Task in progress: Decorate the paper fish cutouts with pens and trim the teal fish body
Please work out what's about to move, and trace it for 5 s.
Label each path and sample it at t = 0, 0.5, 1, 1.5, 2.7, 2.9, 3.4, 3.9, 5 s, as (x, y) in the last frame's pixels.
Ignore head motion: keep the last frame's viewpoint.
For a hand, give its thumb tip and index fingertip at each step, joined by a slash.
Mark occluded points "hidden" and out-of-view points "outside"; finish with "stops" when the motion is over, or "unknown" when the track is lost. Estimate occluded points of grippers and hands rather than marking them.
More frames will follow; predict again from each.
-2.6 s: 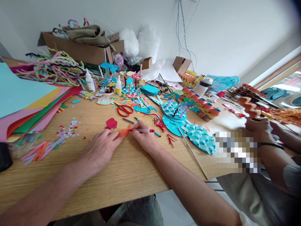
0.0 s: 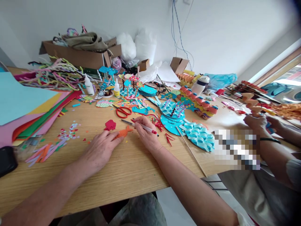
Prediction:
orange paper fish cutout: (123, 134) (121, 135) (121, 135) (121, 134) (121, 132) (120, 133) (117, 135) (117, 138) (103, 102)
red pen: (146, 128) (141, 129) (135, 132) (134, 132) (138, 131) (140, 130) (142, 129) (140, 131) (133, 142)
left hand: (111, 142)/(123, 138) (114, 139)/(115, 134) (113, 137)/(115, 134) (111, 134)/(115, 132) (116, 128)/(116, 131) (117, 128)/(116, 130) (113, 130)/(111, 132) (113, 133)/(111, 135) (102, 101)/(101, 100)
right hand: (136, 123)/(134, 124) (135, 130)/(131, 123) (133, 134)/(128, 127) (131, 134)/(127, 127) (131, 133)/(128, 127) (130, 133)/(129, 127) (132, 128)/(133, 124) (130, 131)/(130, 127) (127, 135)/(122, 136)

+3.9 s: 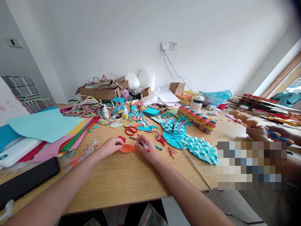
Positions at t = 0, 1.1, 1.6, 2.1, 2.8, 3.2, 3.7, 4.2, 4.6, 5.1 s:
orange paper fish cutout: (127, 149) (116, 123) stops
red pen: (145, 145) (140, 155) (142, 152) (146, 145) (151, 136) (150, 135) (149, 134) stops
larger red paper fish cutout: (122, 139) (122, 139) (122, 139) (122, 140) (122, 138) (121, 145) (120, 146) (122, 151) (126, 153) (126, 154)
left hand: (124, 147)/(122, 149) (115, 123)/(114, 122) (118, 125)/(117, 123) (123, 140)/(123, 138) (119, 137)/(122, 137) (120, 148)/(122, 146) (118, 149)/(123, 145) (118, 154)/(121, 153) (117, 142)/(120, 140) (120, 144)/(122, 140)
right hand: (137, 145)/(137, 142) (135, 149)/(131, 149) (137, 147)/(133, 146) unknown

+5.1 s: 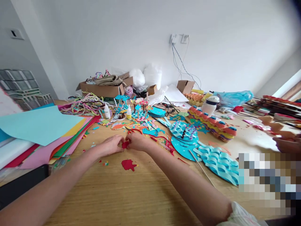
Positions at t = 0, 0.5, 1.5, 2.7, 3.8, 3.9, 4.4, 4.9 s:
smaller red paper fish cutout: (125, 144) (124, 142) (125, 139) (122, 134) (118, 127) stops
left hand: (121, 149)/(124, 145) (124, 147)/(125, 145) (125, 137)/(121, 139) (121, 133)/(117, 135) (123, 137)/(122, 137) (122, 147)/(124, 146) (121, 167)/(125, 162) (123, 162)/(125, 160)
right hand: (129, 147)/(127, 144) (127, 146)/(127, 144) (128, 142)/(131, 144) (131, 141)/(133, 144) (133, 163)/(131, 158) (131, 168)/(130, 161) (128, 166)/(128, 161) (127, 165)/(127, 163)

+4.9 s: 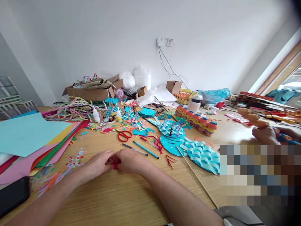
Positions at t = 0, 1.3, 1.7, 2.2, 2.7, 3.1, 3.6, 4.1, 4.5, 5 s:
clear pen with black ends: (135, 149) (129, 147) (125, 134) (135, 153) (138, 154) (137, 157) (137, 159) stops
larger red paper fish cutout: (115, 162) (118, 162) (120, 163) (120, 163) (122, 163) stops
left hand: (112, 165)/(114, 163) (114, 163)/(117, 164) (115, 159)/(115, 162) (110, 173)/(118, 167) (116, 175)/(123, 166) stops
right hand: (116, 167)/(116, 165) (134, 145)/(133, 145) (128, 138)/(126, 136) (129, 152)/(126, 146) (129, 152)/(129, 153) (129, 158)/(127, 158) (128, 160)/(126, 160) stops

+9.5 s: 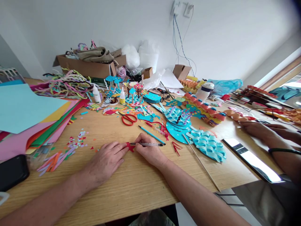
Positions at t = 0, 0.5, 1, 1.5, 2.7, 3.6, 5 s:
left hand: (122, 156)/(130, 149) (121, 156)/(130, 149) (114, 150)/(123, 150) (110, 150)/(122, 152) (114, 150)/(124, 152) stops
right hand: (137, 145)/(136, 145) (137, 145)/(136, 145) (136, 149)/(135, 149) (133, 152)/(132, 152) (134, 151)/(133, 151) (137, 150)/(136, 151) (135, 152)/(133, 152)

